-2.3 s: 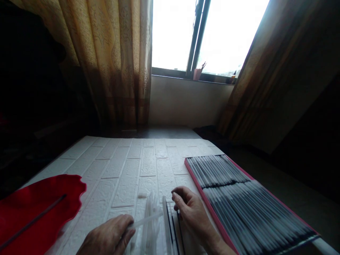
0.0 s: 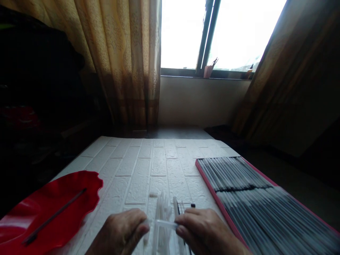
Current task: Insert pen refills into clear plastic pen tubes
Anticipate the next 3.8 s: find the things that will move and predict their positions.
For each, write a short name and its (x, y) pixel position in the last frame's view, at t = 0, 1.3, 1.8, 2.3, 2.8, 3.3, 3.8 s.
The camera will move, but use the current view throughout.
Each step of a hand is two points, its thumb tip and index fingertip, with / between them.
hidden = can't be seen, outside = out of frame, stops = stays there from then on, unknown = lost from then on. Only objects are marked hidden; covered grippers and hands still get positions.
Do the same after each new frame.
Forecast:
clear plastic pen tube: hidden hidden hidden hidden (183, 171) (156, 211) (156, 210)
right hand: (182, 221)/(178, 230) (191, 200)/(191, 208) (225, 180)/(224, 183) (221, 182)/(221, 184) (198, 182)/(196, 186) (175, 197)/(171, 204) (173, 204)/(174, 213)

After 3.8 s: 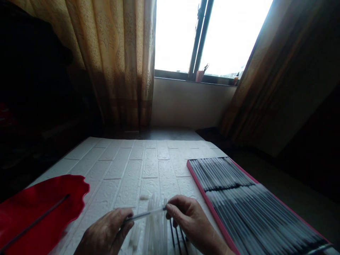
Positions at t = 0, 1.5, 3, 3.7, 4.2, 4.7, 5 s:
right hand: (164, 205)/(165, 215) (165, 205)/(162, 210) (166, 207)/(164, 214) (166, 204)/(164, 215) (166, 210)/(164, 216) (166, 212)/(164, 218) (166, 206)/(165, 218)

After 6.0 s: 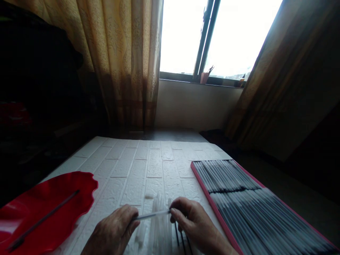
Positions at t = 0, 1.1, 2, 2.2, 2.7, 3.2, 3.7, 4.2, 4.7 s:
right hand: (171, 211)/(170, 219) (171, 208)/(168, 211) (172, 213)/(171, 221) (172, 214)/(171, 220) (172, 212)/(170, 219) (172, 209)/(171, 218) (178, 211)/(176, 216) (182, 217)/(175, 220) (181, 198)/(180, 202)

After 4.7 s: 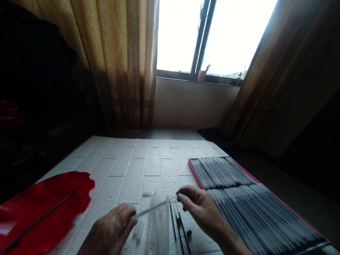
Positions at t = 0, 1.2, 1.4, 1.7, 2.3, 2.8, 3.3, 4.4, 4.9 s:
clear plastic pen tube: (150, 209) (151, 215) (153, 220) (151, 241) (176, 205) (175, 196) hidden hidden hidden
left hand: (136, 223)/(138, 214) (136, 225)/(137, 215) (138, 228)/(139, 222) unknown
right hand: (178, 195)/(177, 199) (169, 214)/(167, 216) (167, 224)/(166, 225) (158, 244)/(165, 246) (175, 210)/(178, 224) (178, 200)/(173, 194) (177, 219)/(169, 211) (219, 179)/(216, 181) (218, 182)/(219, 182)

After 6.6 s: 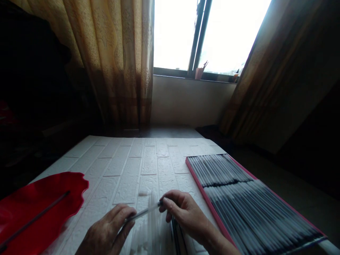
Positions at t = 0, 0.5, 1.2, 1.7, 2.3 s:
left hand: (132, 224)/(136, 213) (135, 226)/(135, 218) (133, 224)/(133, 222) stops
right hand: (159, 199)/(160, 207) (161, 204)/(161, 208) stops

